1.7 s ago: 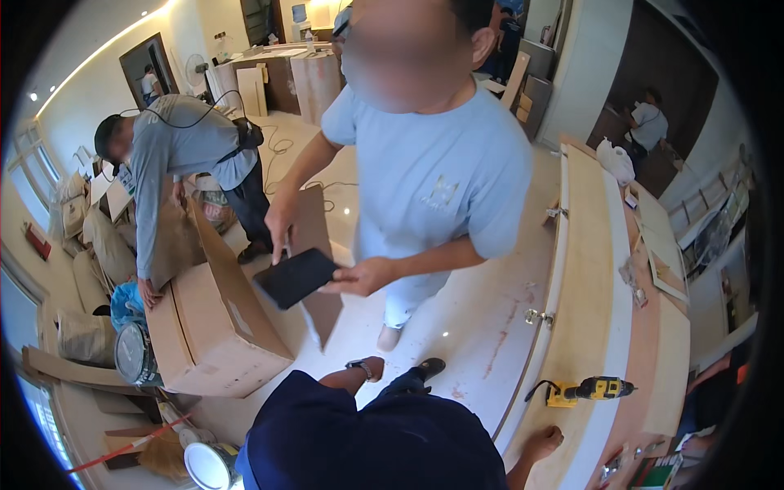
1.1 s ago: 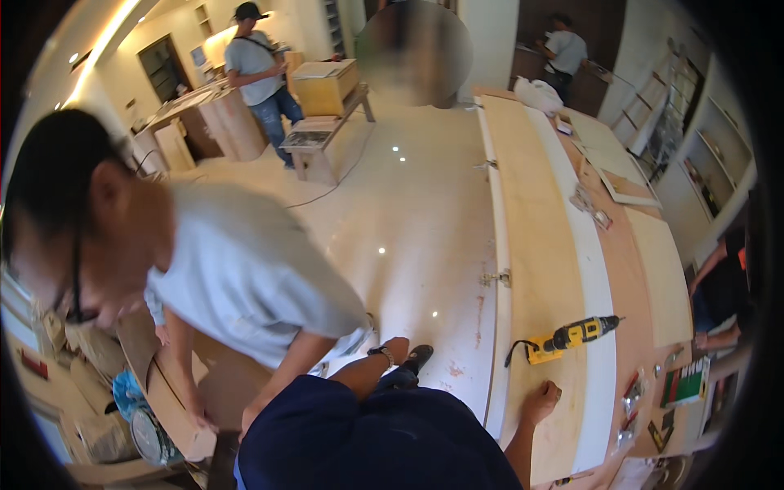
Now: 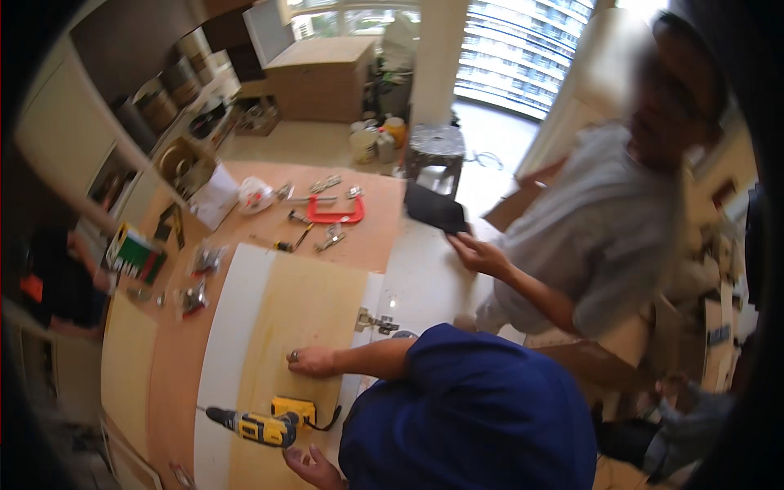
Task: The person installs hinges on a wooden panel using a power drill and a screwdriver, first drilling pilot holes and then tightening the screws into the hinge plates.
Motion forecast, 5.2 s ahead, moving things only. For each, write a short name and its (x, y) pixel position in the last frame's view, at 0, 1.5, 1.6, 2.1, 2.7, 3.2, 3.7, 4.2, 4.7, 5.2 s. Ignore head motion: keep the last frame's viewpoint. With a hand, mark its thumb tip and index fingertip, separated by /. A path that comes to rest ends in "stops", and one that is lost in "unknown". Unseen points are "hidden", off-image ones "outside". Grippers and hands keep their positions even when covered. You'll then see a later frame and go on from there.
left hand: (313, 446)/(286, 446) (281, 404)/(278, 405) (280, 403)/(277, 404) (280, 405)/(282, 405) (291, 399)/(288, 399) (301, 391)/(278, 400) (302, 397)/(276, 402) (280, 447)/(258, 451) (275, 460)/(259, 468) (275, 463)/(262, 470)
right hand: (299, 371)/(300, 368) (304, 368)/(302, 365) (304, 368)/(302, 365) (306, 367)/(302, 366) (312, 360)/(305, 361) (305, 359)/(302, 361) (304, 355)/(301, 356) (302, 352)/(299, 352) (303, 320)/(302, 320) (303, 321)/(303, 321)

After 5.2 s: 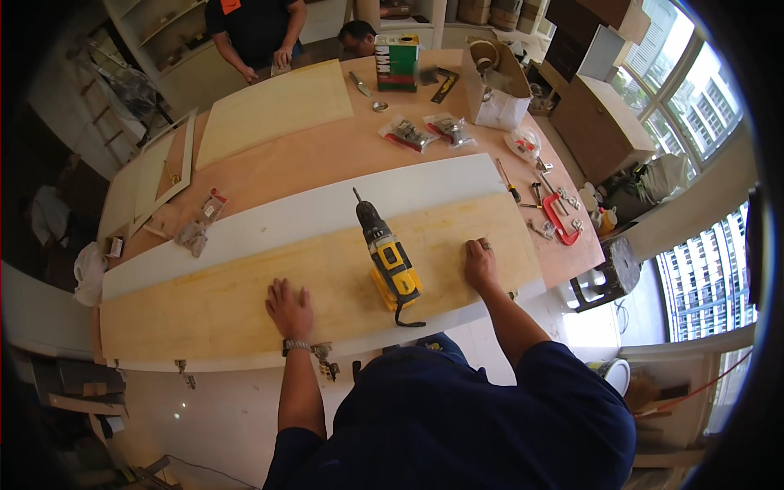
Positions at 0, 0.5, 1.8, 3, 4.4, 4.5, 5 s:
yellow and black cordless drill: (391, 260) (391, 260) (391, 260) (391, 260) (386, 267) (392, 284) (420, 347)
left hand: (304, 291)/(285, 281) (301, 292)/(283, 282) (294, 288)/(276, 279) (306, 294)/(294, 279) (408, 278)/(387, 257) (409, 294)/(392, 274) (434, 358)/(412, 334)
right hand: (469, 247)/(468, 246) (469, 253)/(466, 248) (462, 248)/(464, 245) (466, 249)/(465, 248) (462, 247)/(458, 245) (452, 247)/(448, 245) (440, 254)/(438, 260)

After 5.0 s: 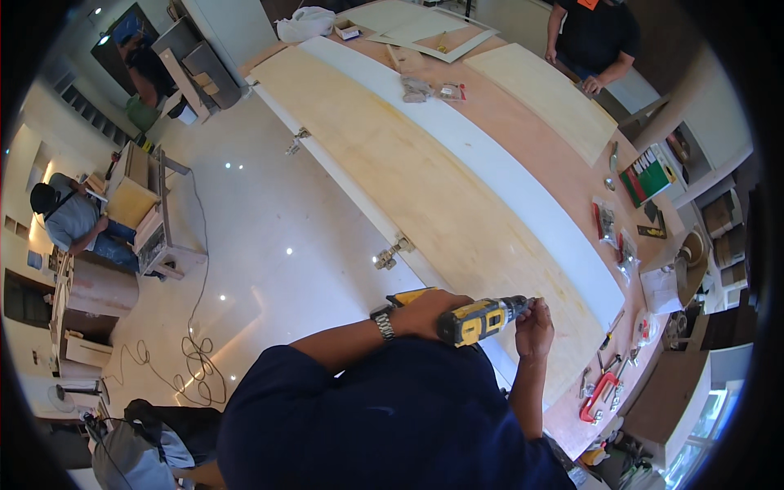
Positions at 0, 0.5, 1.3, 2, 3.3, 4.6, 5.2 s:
yellow and black cordless drill: (479, 320) (421, 317) (438, 326) (323, 262) (221, 161) (275, 112) (280, 109)
small metal screw: hidden (498, 309) (525, 320) (413, 197) (269, 125) (311, 124) (312, 124)
left hand: (466, 341)/(476, 311) (413, 340)/(416, 326) (437, 344)/(448, 326) (336, 280)/(337, 259) (233, 173)/(238, 164) (269, 128)/(275, 124) (272, 125)/(277, 123)
right hand: (544, 302)/(539, 303) (508, 306)/(501, 309) (536, 320)/(529, 316) (423, 231)/(410, 231) (409, 129)/(432, 127) (404, 129)/(424, 129) (402, 127)/(423, 128)

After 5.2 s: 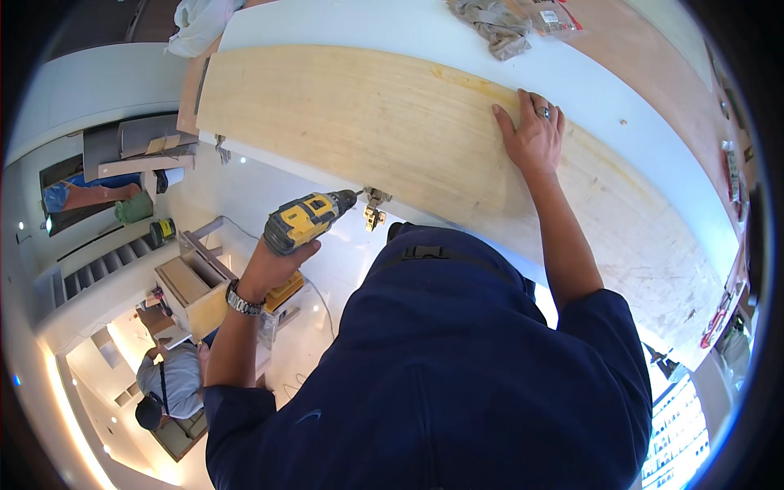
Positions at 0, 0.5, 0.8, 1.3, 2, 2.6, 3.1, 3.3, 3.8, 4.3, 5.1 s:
yellow and black cordless drill: (306, 218) (306, 215) (308, 216) (312, 219) (310, 216) (313, 218) (311, 210) (316, 210) (292, 219) (320, 225) (404, 275)
left hand: (318, 247)/(316, 227) (318, 245)/(315, 228) (320, 248)/(317, 235) (314, 253)/(313, 232) (313, 250)/(314, 229) (316, 249)/(317, 228) (317, 242)/(317, 230) (320, 241)/(320, 229) (309, 250)/(304, 248) (335, 259)/(337, 250) (423, 299)/(429, 278)
right hand: (501, 110)/(526, 92) (500, 111)/(526, 93) (499, 110)/(525, 93) (498, 112)/(524, 94) (499, 115)/(524, 97) (500, 115)/(525, 97) (500, 115)/(525, 97) (501, 112)/(525, 95) (496, 108)/(519, 86) (483, 183)/(497, 163) (679, 314)/(680, 314)

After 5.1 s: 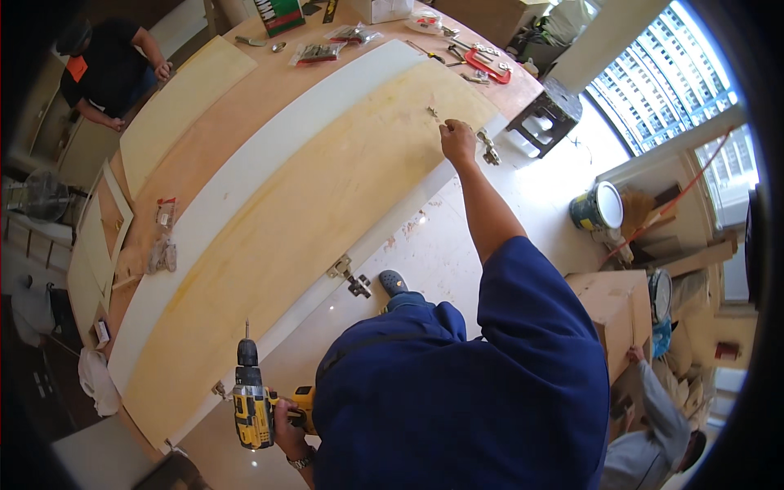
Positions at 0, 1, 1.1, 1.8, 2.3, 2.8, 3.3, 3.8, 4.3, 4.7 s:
yellow and black cordless drill: (252, 404) (299, 417) (296, 430) (272, 444) (242, 430) (234, 425) (231, 421) (231, 416) (236, 417) (238, 417)
small metal screw: hidden (280, 335) (271, 355) (244, 388) (244, 385) (245, 383) (246, 379) hidden hidden hidden
left hand: (281, 403)/(273, 391) (323, 417)/(304, 411) (321, 428)/(305, 423) (290, 451)/(278, 445) (255, 436)/(254, 437) (246, 432)/(242, 431) (244, 430)/(240, 427) (244, 423)/(240, 420) (249, 427)/(243, 421) (251, 426)/(245, 421)
right hand: (439, 126)/(445, 124) (283, 328)/(284, 329) (273, 351)/(275, 353) (242, 385)/(247, 388) (246, 384)/(246, 390) (246, 384)/(248, 389) (248, 380)/(249, 387) (199, 292)/(191, 280) (201, 286)/(204, 274) (202, 285)/(204, 273)

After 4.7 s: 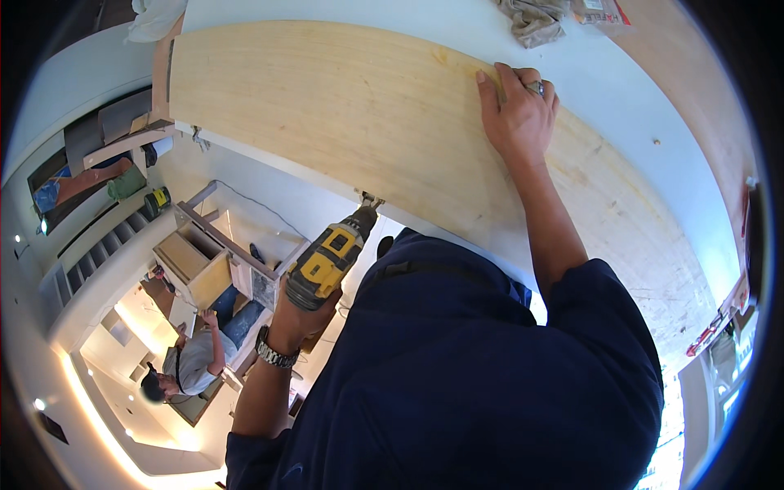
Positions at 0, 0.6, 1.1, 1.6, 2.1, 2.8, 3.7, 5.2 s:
yellow and black cordless drill: (331, 255) (331, 252) (332, 250) (304, 238) (318, 262) (380, 320) (400, 328) (329, 332)
small metal screw: hidden hidden hidden hidden hidden hidden (684, 300) (339, 263)
left hand: (340, 289)/(336, 270) (342, 285)/(338, 270) (342, 282)/(338, 263) (325, 269)/(321, 265) (333, 286)/(329, 280) (406, 330)/(410, 308) (422, 336)/(423, 336) (341, 347)/(328, 327)
right hand: (484, 80)/(500, 70) (484, 79)/(500, 69) (486, 79)/(502, 70) (472, 74)/(495, 53) (530, 262)/(538, 252) (676, 314)/(680, 315) (683, 301)/(685, 298) (331, 255)/(338, 259)

